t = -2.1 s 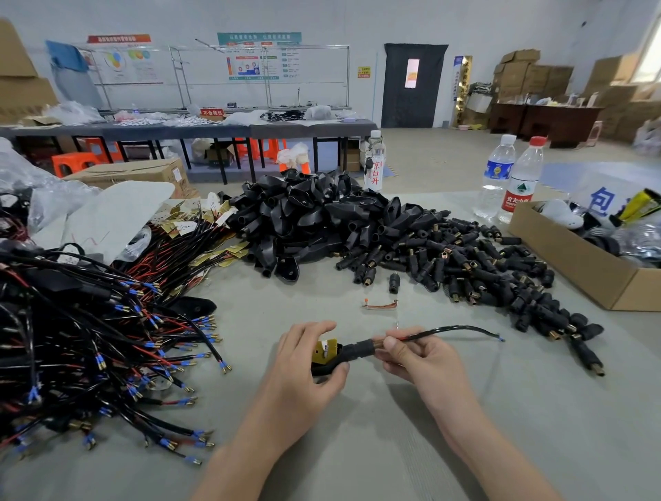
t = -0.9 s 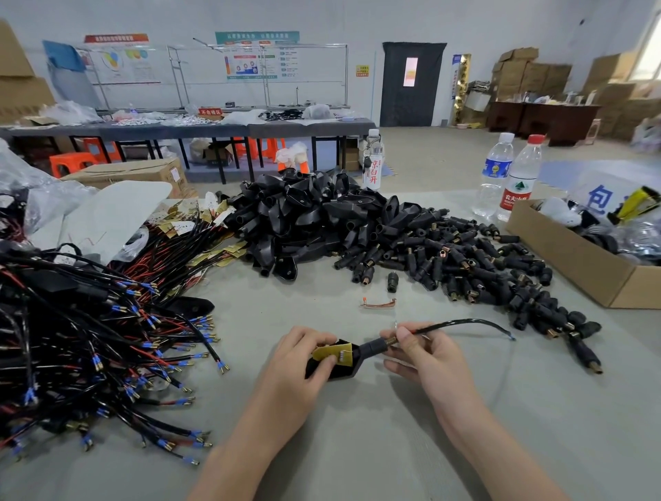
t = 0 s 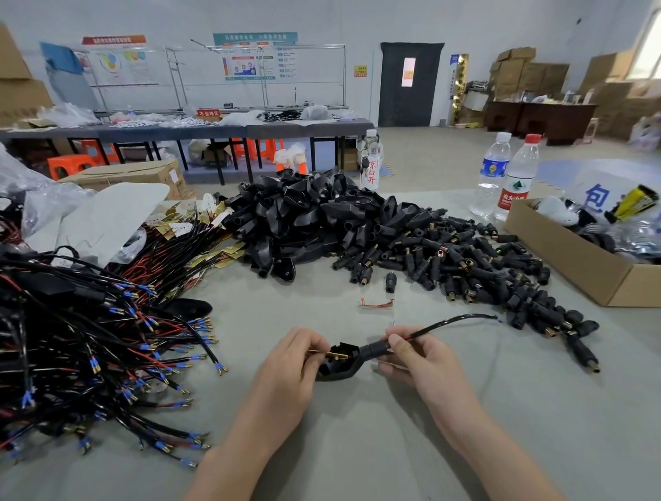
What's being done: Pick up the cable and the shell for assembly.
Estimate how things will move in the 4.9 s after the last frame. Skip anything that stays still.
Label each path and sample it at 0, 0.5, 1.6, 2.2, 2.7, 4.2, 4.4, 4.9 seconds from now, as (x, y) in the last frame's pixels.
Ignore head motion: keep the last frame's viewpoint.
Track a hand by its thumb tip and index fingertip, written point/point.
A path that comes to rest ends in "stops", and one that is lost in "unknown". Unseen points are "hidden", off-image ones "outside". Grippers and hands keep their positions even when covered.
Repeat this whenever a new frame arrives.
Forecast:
black lamp shell with yellow board, stem and cable: (353, 358) (353, 358) (351, 359) (299, 332) (6, 291) hidden hidden hidden
black and red cable with LED board: hidden hidden hidden hidden hidden (190, 241) (191, 240) (200, 219)
left hand: (316, 356)/(327, 354) (316, 357)/(329, 355) (318, 352)/(333, 343) (309, 335)/(327, 333) (70, 285)/(91, 296) (182, 263)/(173, 249) (180, 264)/(172, 249) (194, 228)/(179, 225)
right hand: (390, 338)/(385, 335) (391, 340)/(386, 335) (392, 340)/(386, 333) (356, 337)/(349, 327) (119, 339)/(123, 315) (334, 287)/(329, 276) (336, 289)/(330, 277) (340, 295)/(331, 282)

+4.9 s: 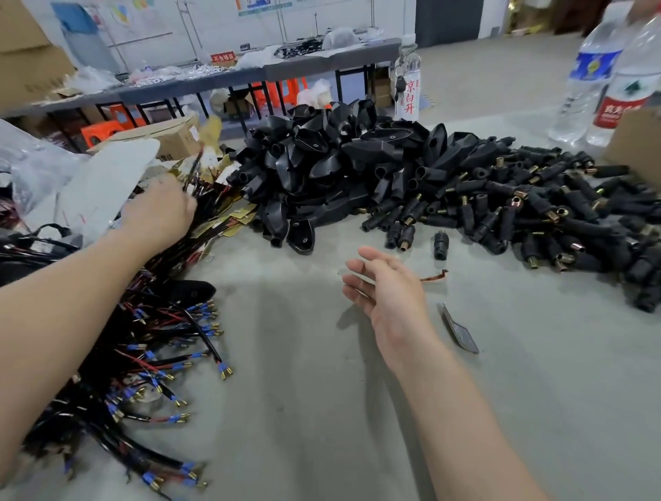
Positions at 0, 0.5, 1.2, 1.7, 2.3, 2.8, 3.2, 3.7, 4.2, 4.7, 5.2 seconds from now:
black and red cable with LED board: (190, 178) (164, 140) (255, 278) (247, 274) (243, 268) (322, 324) (310, 315) (299, 313) (293, 319) (280, 325) (295, 311)
black plastic lamp shell: (301, 237) (301, 237) (301, 237) (301, 237) (301, 235) (432, 294) (419, 293) (400, 293) (379, 305) (343, 326) (348, 319)
left hand: (183, 189)/(167, 188) (152, 131)/(166, 124) (285, 275)/(293, 278) (267, 264)/(279, 265) (276, 257)/(282, 257) (366, 321)/(373, 321) (351, 312)/(354, 308) (342, 308)/(344, 303) (348, 312)/(346, 304) (349, 315)/(349, 310) (328, 299)/(331, 297)
right hand: (369, 267)/(356, 250) (343, 269)/(335, 251) (332, 263)/(310, 266) (326, 288)/(322, 269) (310, 248)/(315, 257) (403, 307)/(405, 306) (391, 310)/(398, 293) (373, 313)/(375, 300) (368, 310)/(348, 302) (371, 302)/(337, 317) (389, 302)/(379, 295)

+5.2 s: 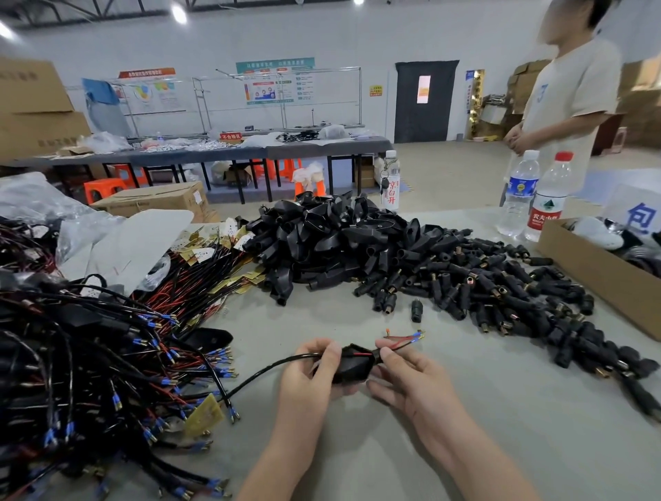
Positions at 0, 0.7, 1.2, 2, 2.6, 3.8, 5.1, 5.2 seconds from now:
black and red cable with LED board: (308, 356) (368, 331) (371, 358) (393, 348) (397, 343) (399, 344) (423, 340) (424, 340)
black plastic lamp shell: (348, 365) (329, 341) (336, 356) (355, 351) (356, 352) (360, 358) (336, 371) (339, 371)
left hand: (335, 347)/(336, 346) (314, 339)/(318, 331) (330, 364)/(329, 340) (304, 342)/(331, 348) (292, 334)/(335, 356) (301, 346)/(309, 344) (328, 355)/(323, 358) (331, 357)/(329, 358)
right hand: (380, 352)/(372, 346) (434, 327)/(425, 327) (389, 337)/(376, 338) (412, 332)/(395, 335) (421, 330)/(402, 338) (403, 339)/(408, 328) (378, 352)/(378, 348) (383, 349)/(382, 347)

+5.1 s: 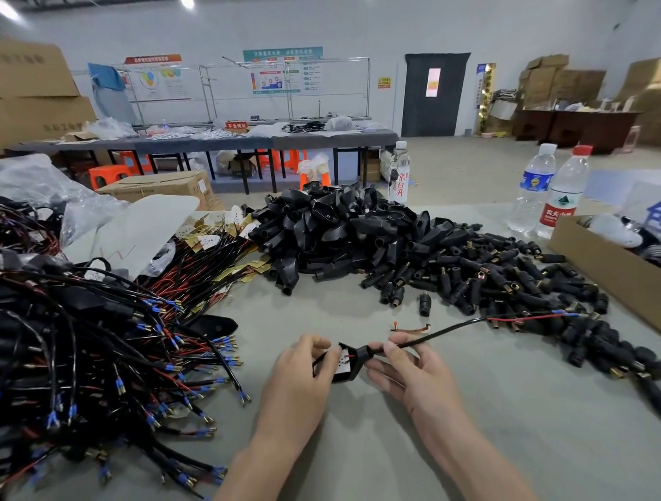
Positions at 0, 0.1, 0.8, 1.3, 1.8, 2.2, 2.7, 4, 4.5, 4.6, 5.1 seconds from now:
black and red cable with LED board: (434, 335) (435, 335) (433, 334) (399, 348) (337, 357) (314, 379) (301, 404) (312, 419) (309, 420) stops
black plastic lamp shell: (344, 363) (347, 363) (337, 353) (296, 365) (243, 391) (246, 393) (232, 407) (235, 411) stops
black rubber stem with brass thread: (424, 305) (424, 305) (424, 305) (424, 305) (424, 305) (425, 303) (414, 302) (457, 343) (459, 344) (460, 345) (448, 357)
left hand: (336, 346)/(330, 349) (339, 349)/(336, 349) (335, 347)/(338, 322) (380, 353)/(389, 343) (334, 381)/(330, 365) (362, 327)/(363, 322) (354, 331)/(356, 340) (384, 361)/(384, 348) (379, 358)/(377, 351) (378, 358)/(376, 351) (373, 353)/(373, 348)
right hand: (387, 345)/(386, 341) (392, 343)/(390, 340) (381, 343)/(376, 341) (364, 375)/(351, 386) (452, 340)/(432, 327) (423, 309)/(432, 313) (406, 302)/(421, 306) (451, 347)/(438, 334) (452, 350)/(444, 333) (452, 351)/(444, 333) (438, 365)/(433, 342)

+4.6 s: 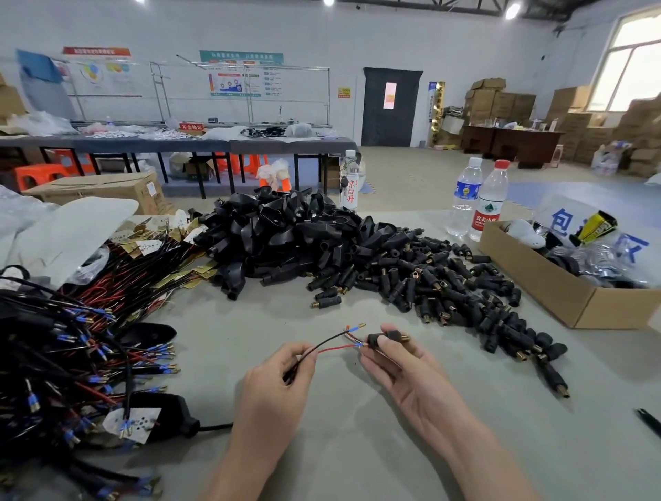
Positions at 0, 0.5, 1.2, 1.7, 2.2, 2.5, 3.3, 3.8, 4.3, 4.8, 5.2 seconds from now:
black and red cable with LED board: (240, 421) (236, 421) (238, 418) (239, 420) (239, 420) (240, 420) (273, 410) (285, 406) (277, 409) (271, 412) (269, 410)
black plastic lamp shell: (158, 417) (158, 417) (158, 417) (158, 417) (158, 417) (158, 417) (164, 415) (172, 415) (178, 414) (175, 415) (168, 418)
black rubber stem with brass thread: (386, 339) (377, 350) (381, 341) (384, 337) (339, 363) (346, 358) (353, 355) (356, 349) (362, 348) (361, 352) (357, 353)
left hand: (311, 355)/(311, 349) (307, 351)/(308, 347) (314, 351)/(318, 356) (310, 349)/(321, 356) (314, 351)/(320, 358) (320, 347)/(329, 354) (280, 334)/(297, 318) (308, 356)/(307, 361) (328, 373)/(322, 379) (330, 375)/(325, 380) (325, 370)/(324, 379)
right hand: (378, 344)/(375, 329) (369, 358)/(366, 338) (374, 351)/(370, 329) (378, 340)/(371, 326) (357, 344)/(329, 351) (368, 335)/(336, 338) (380, 330)/(343, 330) (385, 329)/(344, 331) (390, 328)/(350, 331) (387, 327)/(348, 334) (382, 328)/(345, 335)

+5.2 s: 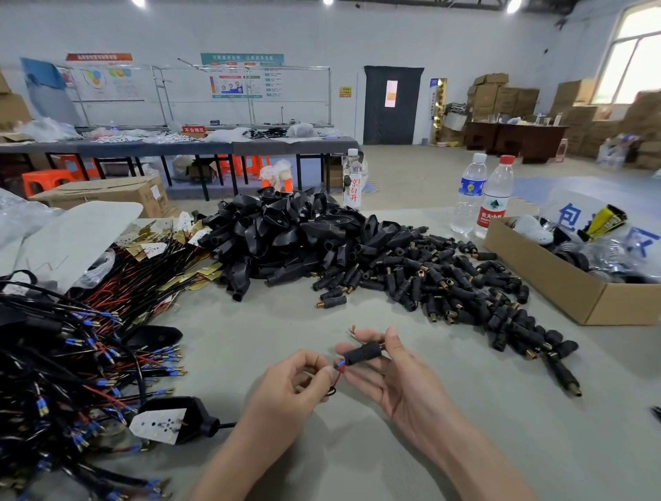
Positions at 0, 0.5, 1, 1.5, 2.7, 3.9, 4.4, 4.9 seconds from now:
black rubber stem with brass thread: (364, 353) (357, 358) (356, 356) (361, 350) (359, 347) (353, 353) (348, 365) (343, 360)
left hand: (332, 370)/(331, 379) (331, 369)/(333, 377) (333, 361)/(332, 372) (333, 353)/(331, 356) (339, 357)/(339, 350) (330, 360)/(335, 356) (344, 376)/(351, 362) (331, 365)/(332, 353)
right hand: (388, 327)/(351, 336) (380, 332)/(344, 341) (381, 335)/(348, 337) (387, 333)/(352, 331) (387, 330)/(351, 330) (369, 338)/(341, 336) (364, 344)/(338, 344) (379, 334)/(349, 342)

